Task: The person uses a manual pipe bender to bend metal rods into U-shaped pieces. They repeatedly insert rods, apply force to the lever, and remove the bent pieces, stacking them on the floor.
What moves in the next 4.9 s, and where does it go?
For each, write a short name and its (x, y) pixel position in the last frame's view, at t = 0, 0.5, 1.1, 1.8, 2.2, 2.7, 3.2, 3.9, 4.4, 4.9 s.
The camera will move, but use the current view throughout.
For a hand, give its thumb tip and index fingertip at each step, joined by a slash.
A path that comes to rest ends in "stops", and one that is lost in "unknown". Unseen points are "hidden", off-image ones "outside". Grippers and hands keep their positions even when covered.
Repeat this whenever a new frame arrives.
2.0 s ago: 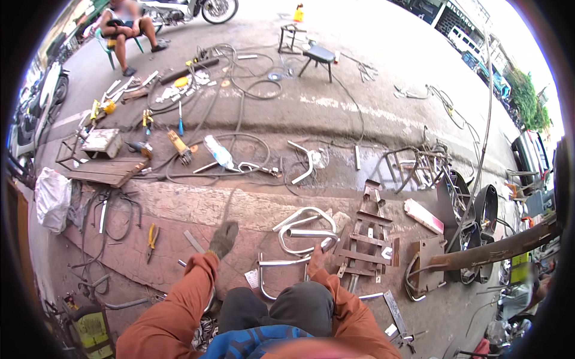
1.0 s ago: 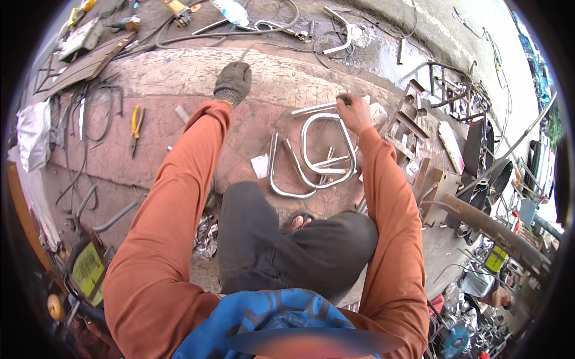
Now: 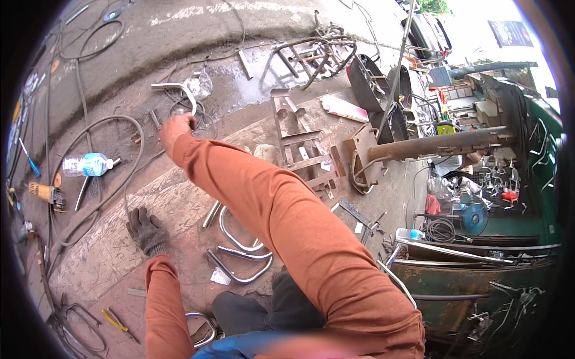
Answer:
long straight steel pipe: (313, 225) (313, 225) (313, 225) (321, 264) (301, 206) (300, 209) (303, 213) (344, 259) (481, 248) (518, 207)
U-shaped steel tube: (244, 255) (244, 255) (244, 255) (244, 255) (244, 255) (244, 255) (255, 225) (339, 296) hidden (548, 254)
small bent metal piece: (187, 119) (340, 243) (445, 222) hidden hidden hidden hidden hidden hidden hidden
left hand: (150, 216)/(143, 208) (147, 266)/(138, 262) (147, 314)/(143, 310) (210, 303)/(205, 301) (237, 271)/(225, 266) (231, 258)/(226, 256) (235, 220)/(225, 216) (260, 283)/(244, 274) (498, 323)/(497, 311) (536, 237)/(537, 227)
right hand: (175, 143)/(177, 135) (347, 260)/(341, 262) (437, 231)/(428, 225) (319, 271)/(320, 269) (326, 263)/(327, 256) (322, 270)/(324, 263) (319, 272)/(322, 266) (336, 277)/(339, 276) (477, 293)/(482, 255) (531, 243)/(529, 229)

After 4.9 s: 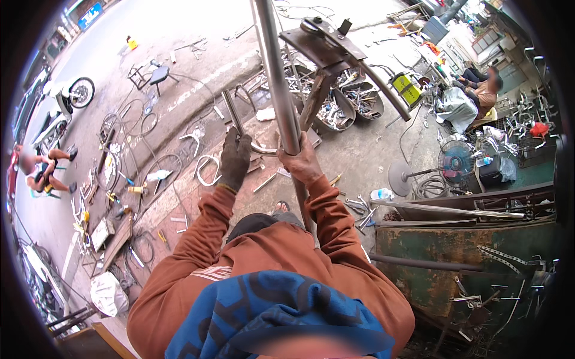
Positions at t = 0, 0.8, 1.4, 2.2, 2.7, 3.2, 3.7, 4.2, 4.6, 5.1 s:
long straight steel pipe: (287, 126) (192, 62) (236, 50) (263, 31) (277, 31) (282, 25) (295, 44) (303, 42) (303, 45) (287, 28)
U-shaped steel tube: (265, 151) (326, 62) (273, 80) (286, 42) (300, 35) (304, 33) (329, 20) (317, 39) (317, 41) (319, 49)
pipe bender lever arm: (367, 70) (367, 70) (367, 70) (367, 70) (367, 70) (370, 96) (332, 76) (366, 76) (347, 43) (347, 43)
left hand: (253, 143)/(249, 135) (217, 67)/(215, 66) (249, 54)/(252, 53) (271, 26)/(271, 28) (292, 27)/(288, 32) (295, 23)/(293, 28) (303, 44)/(304, 41) (315, 43)/(309, 49) (314, 44)/(311, 52) (299, 37)/(291, 40)
right hand: (277, 150)/(287, 138) (322, 71)/(329, 73) (313, 71)/(303, 79) (313, 46)/(303, 53) (319, 46)/(317, 45) (387, 115)/(394, 118) (331, 115)/(345, 109) (389, 109)/(394, 104) (367, 34)/(365, 38) (338, 35)/(335, 40)

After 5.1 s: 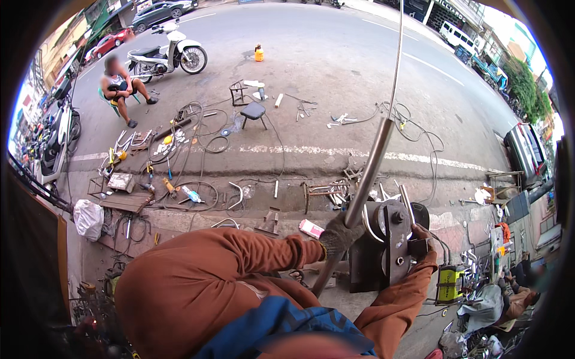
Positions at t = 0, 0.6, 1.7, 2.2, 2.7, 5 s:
long straight steel pipe: (355, 211) (263, 162) (291, 116) (297, 121) (331, 143) (382, 222)
U-shaped steel tube: (379, 239) (377, 241) (368, 245) (367, 247) (365, 246) hidden
left hand: (364, 224)/(355, 218) (245, 176)/(243, 164) (272, 98)/(277, 98) (284, 99)/(288, 99) (329, 110)/(333, 112) (333, 132)/(339, 131)
right hand: (416, 223)/(410, 225) (412, 223)/(406, 224) (411, 222)/(407, 219) (411, 223)/(407, 219) (408, 221)/(405, 219) (383, 229)/(401, 221)

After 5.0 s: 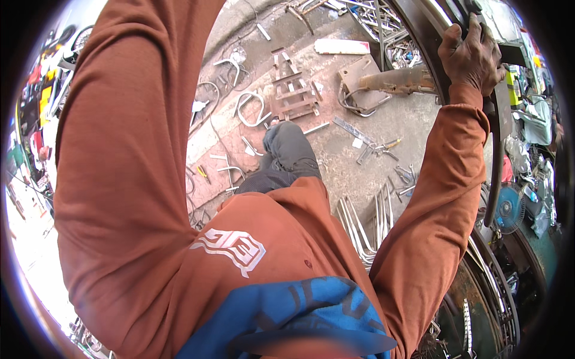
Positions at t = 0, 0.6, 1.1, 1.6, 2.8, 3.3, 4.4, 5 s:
long straight steel pipe: (435, 13) outside outside outside outside outside outside outside
right hand: (453, 23)/(471, 12) (450, 31)/(470, 17) (441, 25)/(466, 16) (441, 25)/(467, 16) (457, 41)/(481, 34) (346, 28)/(355, 26) unknown

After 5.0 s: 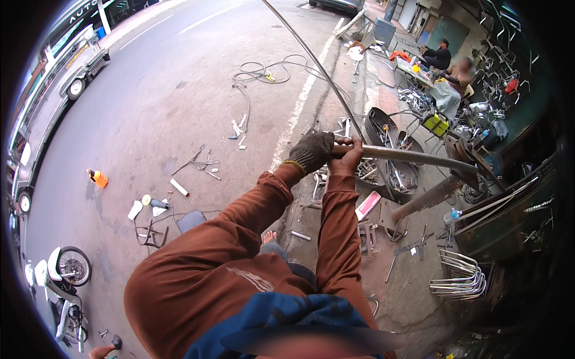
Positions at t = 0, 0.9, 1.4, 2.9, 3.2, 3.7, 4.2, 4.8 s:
long straight steel pipe: (395, 154) (402, 155) (407, 157) (366, 263) (416, 310) (493, 285) (503, 242) (507, 199)
U-shaped steel tube: hidden hidden hidden hidden hidden (470, 166) (459, 163) (457, 169)
left hand: (334, 146)/(330, 141) (314, 146)/(315, 142) (315, 150)/(317, 143) (292, 172)/(290, 181) (394, 198)/(392, 202) (458, 164)/(458, 167) (448, 166)/(445, 157) (443, 156)/(443, 159)
right hand: (355, 135)/(351, 141) (341, 135)/(337, 138) (341, 137)/(339, 140) (385, 274)/(380, 272) (430, 328)/(424, 324) (493, 276)/(490, 277) (498, 237)/(499, 235) (499, 200)/(501, 194)

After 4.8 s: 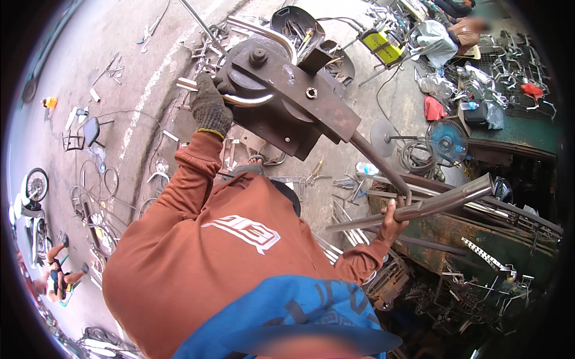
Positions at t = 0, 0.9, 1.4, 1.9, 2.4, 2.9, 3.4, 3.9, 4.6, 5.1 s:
long straight steel pipe: (413, 211) (420, 182) (431, 170) (421, 174) (434, 177) (423, 170) (427, 182) (414, 193) (422, 193) (417, 197)
U-shaped steel tube: (265, 99) (252, 98) (227, 94) (225, 95) (180, 192) (233, 177) (205, 184) (214, 166) (215, 116) (233, 106)
left hand: (203, 73)/(215, 77) (193, 94)/(207, 91) (166, 73)/(184, 74) (199, 80)/(192, 81) (155, 159)/(151, 149) (251, 174)/(233, 138) (261, 168)/(264, 143) (260, 165)/(267, 139) (261, 101)/(256, 90) (213, 45)/(218, 50)
right hand: (391, 201)/(409, 194) (392, 203)/(397, 187) (403, 193)/(400, 182) (396, 200)/(396, 183) (405, 186)/(399, 180) (406, 184)/(406, 180) (407, 183)/(402, 183) stops

